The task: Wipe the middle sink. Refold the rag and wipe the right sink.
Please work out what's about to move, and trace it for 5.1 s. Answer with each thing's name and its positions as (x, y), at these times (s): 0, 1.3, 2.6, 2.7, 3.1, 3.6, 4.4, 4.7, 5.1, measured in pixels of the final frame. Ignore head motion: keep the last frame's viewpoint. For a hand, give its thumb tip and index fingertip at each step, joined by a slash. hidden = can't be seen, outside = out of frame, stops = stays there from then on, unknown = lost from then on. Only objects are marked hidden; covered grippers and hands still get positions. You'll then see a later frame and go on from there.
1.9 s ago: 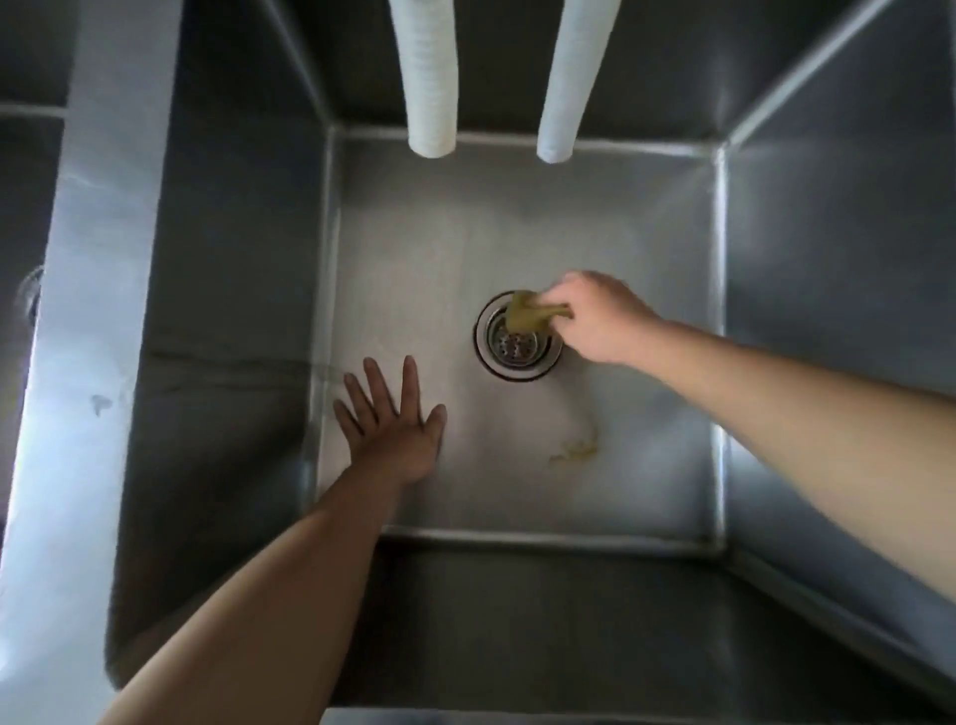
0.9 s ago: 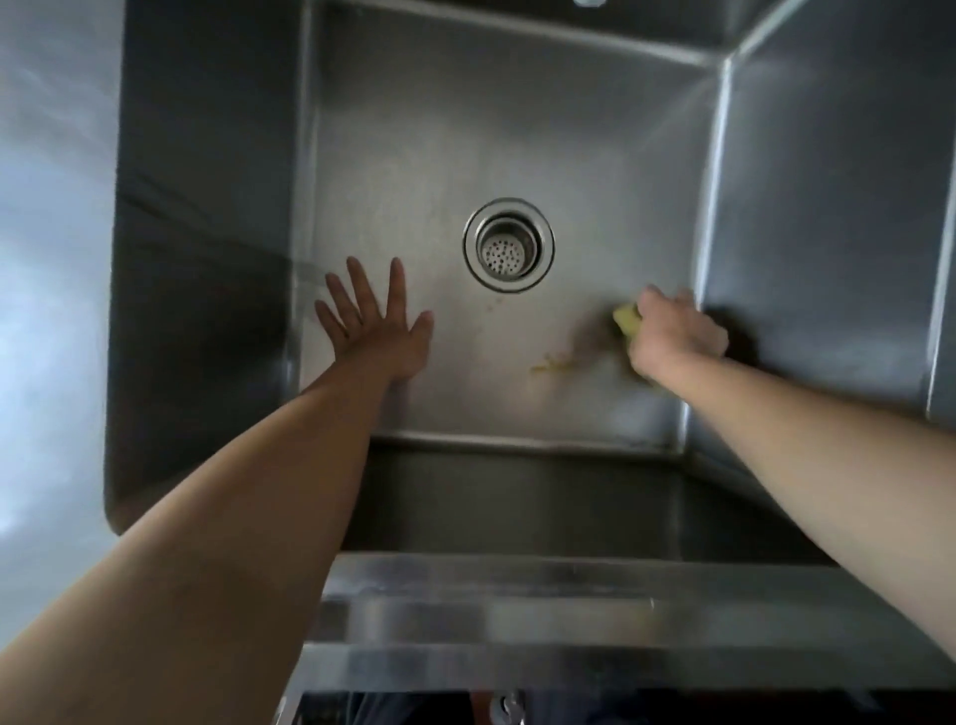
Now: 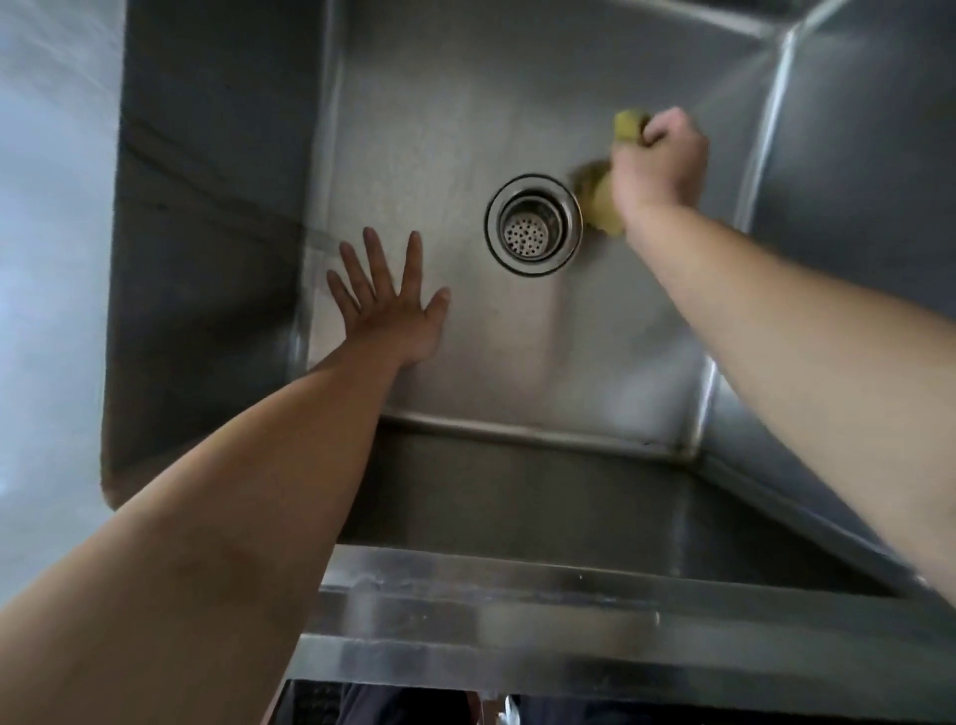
yellow rag: (611, 182) (499, 240) (508, 277) (516, 258) (680, 313) (559, 366) outside hidden hidden
left hand: (447, 288)/(410, 233) (429, 294)/(415, 232) (431, 289)/(425, 231) (432, 289)/(426, 232) (430, 289)/(425, 229) (400, 292)/(394, 248) unknown
right hand: (635, 142)/(644, 148) (510, 254)/(498, 240) (516, 276)/(523, 280) (535, 266)/(524, 262) (688, 309)/(692, 293) (575, 360)/(577, 319) unknown

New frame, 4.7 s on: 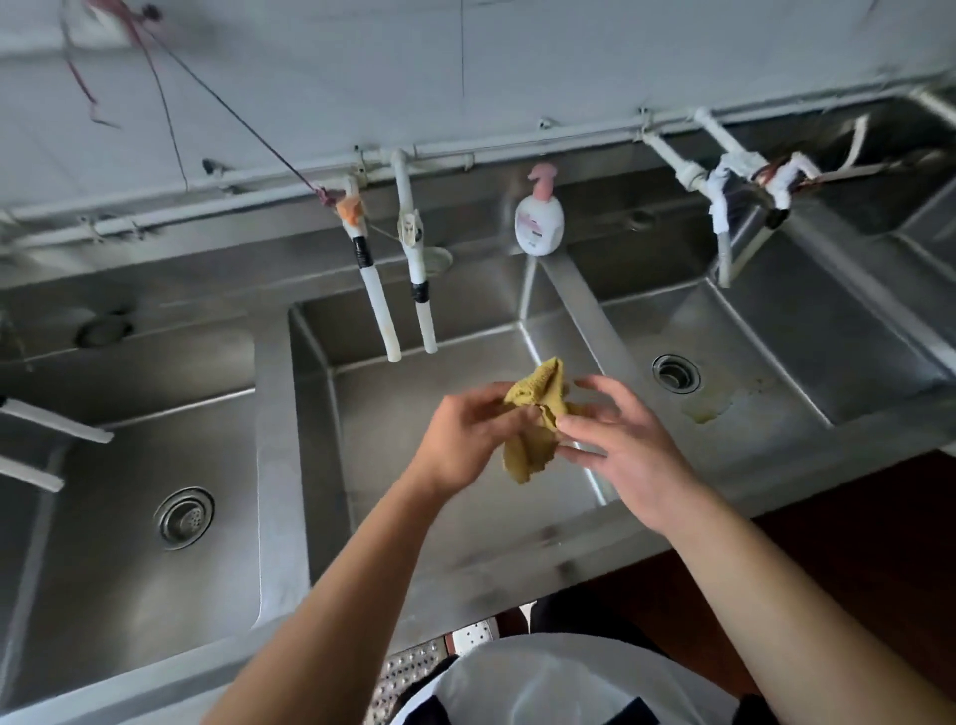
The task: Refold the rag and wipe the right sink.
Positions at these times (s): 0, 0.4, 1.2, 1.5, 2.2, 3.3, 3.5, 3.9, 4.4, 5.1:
yellow rag: (535, 417) (539, 433) (740, 495) (779, 529) (772, 435) (706, 435) (708, 423) (705, 375) (690, 499) (718, 376)
left hand: (535, 411)/(539, 407) (507, 394)/(506, 420) (719, 496)/(709, 472) (746, 519)/(743, 509) (764, 394)/(806, 356) (626, 438)/(639, 429) (610, 411)/(621, 403) (594, 391)/(603, 383) (613, 552)/(626, 540) (600, 313)/(575, 302)
right hand: (559, 420)/(566, 385) (584, 405)/(567, 401) (778, 464)/(767, 461) (808, 468)/(798, 474) (770, 390)/(767, 344) (769, 374)/(768, 369) (775, 375)/(767, 374) (797, 363)/(790, 360) (795, 519)/(787, 509) (805, 397)/(822, 398)

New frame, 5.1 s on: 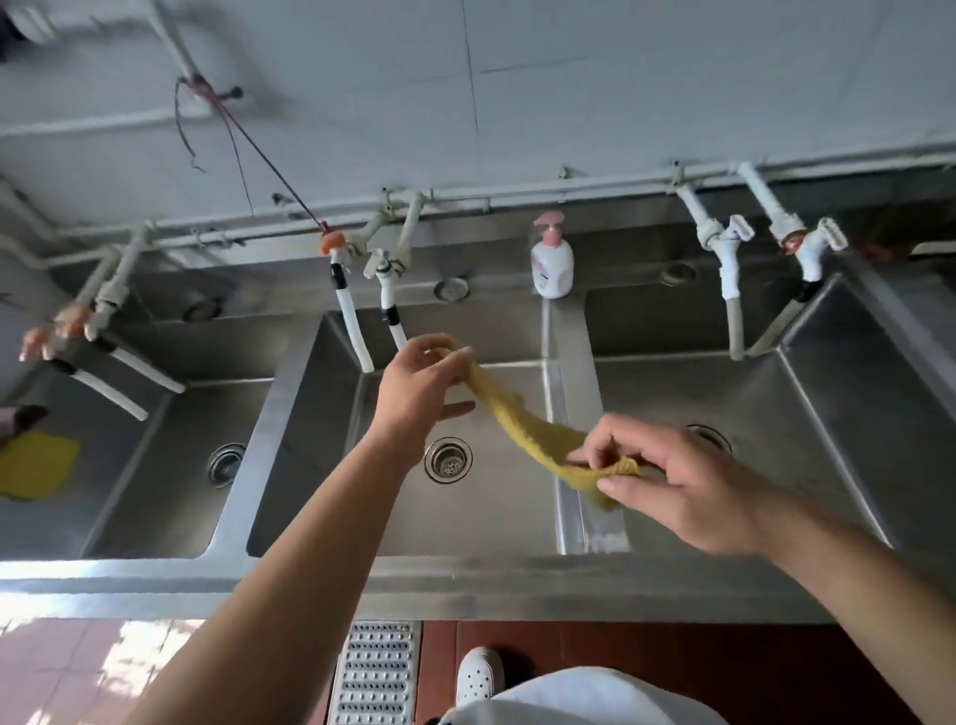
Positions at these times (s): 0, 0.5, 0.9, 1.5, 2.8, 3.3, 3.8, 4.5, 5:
yellow rag: (545, 441) (522, 405) (488, 411) (535, 396) (596, 575) (586, 566) (599, 562) (770, 529) (908, 494)
left hand: (470, 358)/(459, 345) (478, 394)/(531, 307) (464, 378)/(501, 276) (476, 392)/(501, 377) (546, 557)/(555, 552) (555, 581)/(565, 554) (565, 564)/(574, 547) (730, 495)/(750, 485) (853, 472)/(861, 439)
right hand: (593, 481)/(597, 484) (548, 378)/(541, 375) (511, 394)/(496, 389) (559, 375)/(545, 328) (639, 584)/(636, 579) (607, 585)/(601, 557) (632, 560)/(616, 556) (796, 526)/(788, 523) (911, 481)/(873, 475)

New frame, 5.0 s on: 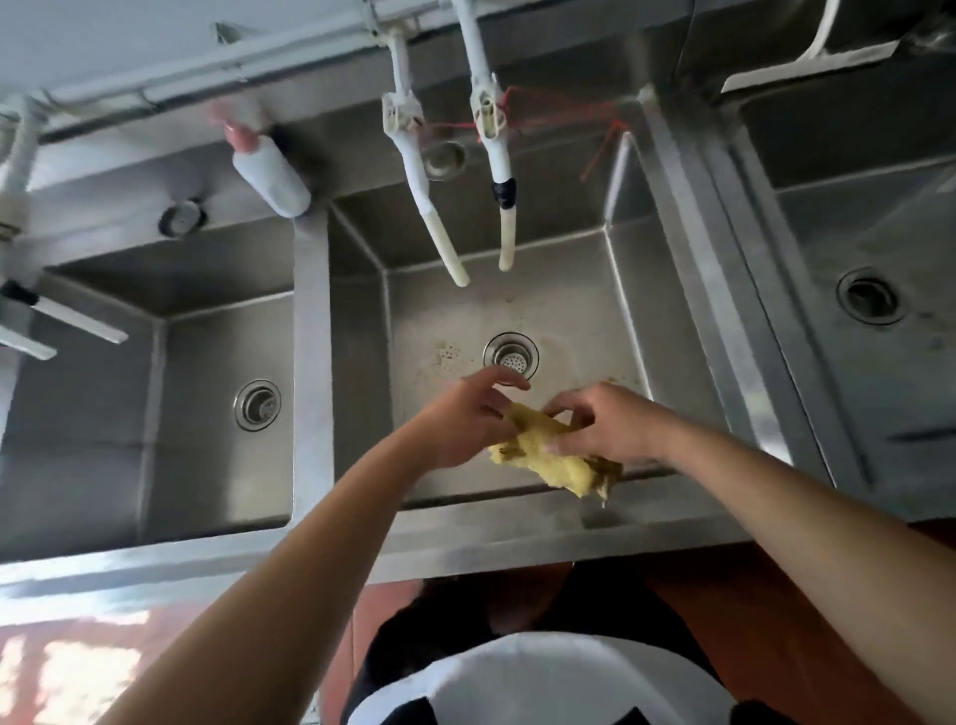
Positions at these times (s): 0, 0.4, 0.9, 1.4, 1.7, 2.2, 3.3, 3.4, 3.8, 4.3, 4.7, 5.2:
yellow rag: (553, 453) (492, 432) (432, 366) (407, 272) (417, 302) (416, 432) (420, 474) (423, 488) (475, 473) (455, 265) (429, 352) (452, 311)
left hand: (508, 431)/(527, 390) (451, 400)/(451, 368) (331, 306)/(306, 275) (337, 305)/(328, 277) (334, 304)/(325, 277) (337, 310)/(323, 274) (341, 322)/(324, 290) (348, 347)/(322, 309) (412, 404)/(418, 370) (431, 436)/(421, 399) (437, 447)/(422, 405) (444, 452)/(429, 407)
right hand: (540, 446)/(535, 429) (475, 421)/(472, 419) (433, 363)/(434, 366) (417, 266)/(419, 266) (403, 326)/(396, 315) (432, 422)/(415, 428) (427, 485)/(421, 481) (426, 494)/(424, 497) (466, 460)/(460, 460) (468, 281)/(461, 268) (447, 365)/(434, 361) (456, 306)/(451, 309)

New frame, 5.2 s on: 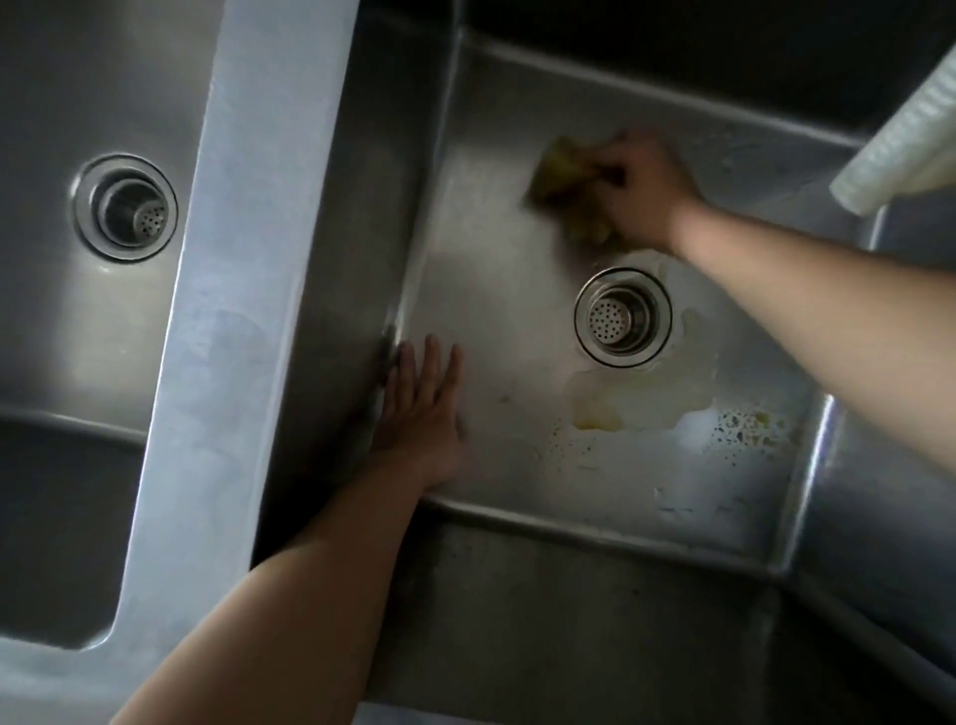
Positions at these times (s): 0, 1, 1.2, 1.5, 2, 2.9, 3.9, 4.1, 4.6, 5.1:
yellow rag: (571, 188) (495, 498) (539, 511) (588, 504) (744, 341) (631, 221) (678, 266) (617, 280) (810, 233) (598, 269)
left hand: (457, 428)/(456, 345) (430, 424)/(457, 341) (432, 422)/(458, 340) (440, 426)/(462, 339) (486, 395)/(487, 323) (491, 397)/(491, 326) stops
right hand: (587, 185)/(567, 181) (529, 519)/(497, 506) (573, 521)/(542, 518) (622, 514)/(589, 512) (763, 334)/(761, 296) (648, 243)/(632, 224) (678, 284)/(680, 252) (615, 264)/(614, 255) (812, 227)/(805, 192) (632, 295)/(582, 283)

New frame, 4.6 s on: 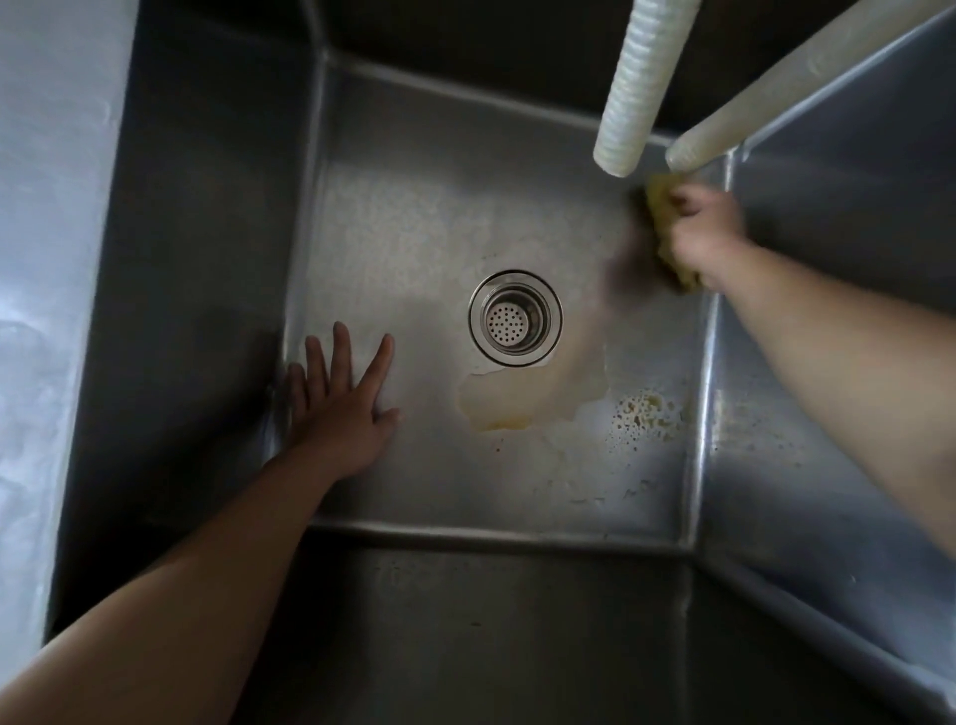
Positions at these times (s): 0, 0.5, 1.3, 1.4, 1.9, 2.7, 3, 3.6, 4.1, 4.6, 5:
yellow rag: (669, 229) (484, 273) (623, 380) (614, 379) (588, 333) (559, 295) (561, 279) (541, 288) (576, 374) (626, 389) (690, 385)
left hand: (400, 409)/(389, 336) (401, 408)/(387, 338) (609, 386)/(620, 323) (615, 391)/(623, 323) (554, 357)/(581, 303) (528, 310)/(544, 258) (539, 309)/(558, 273) (522, 324)/(527, 293) (579, 399)/(590, 341) (608, 372)/(629, 365) (675, 370)/(673, 357)
right hand: (670, 223)/(660, 193) (518, 295)/(472, 287) (662, 376)/(635, 357) (658, 378)/(645, 367) (614, 347)/(603, 299) (552, 314)/(569, 246) (557, 303)/(562, 263) (554, 310)/(534, 288) (583, 337)/(583, 351) (633, 418)/(634, 390) (713, 394)/(701, 389)

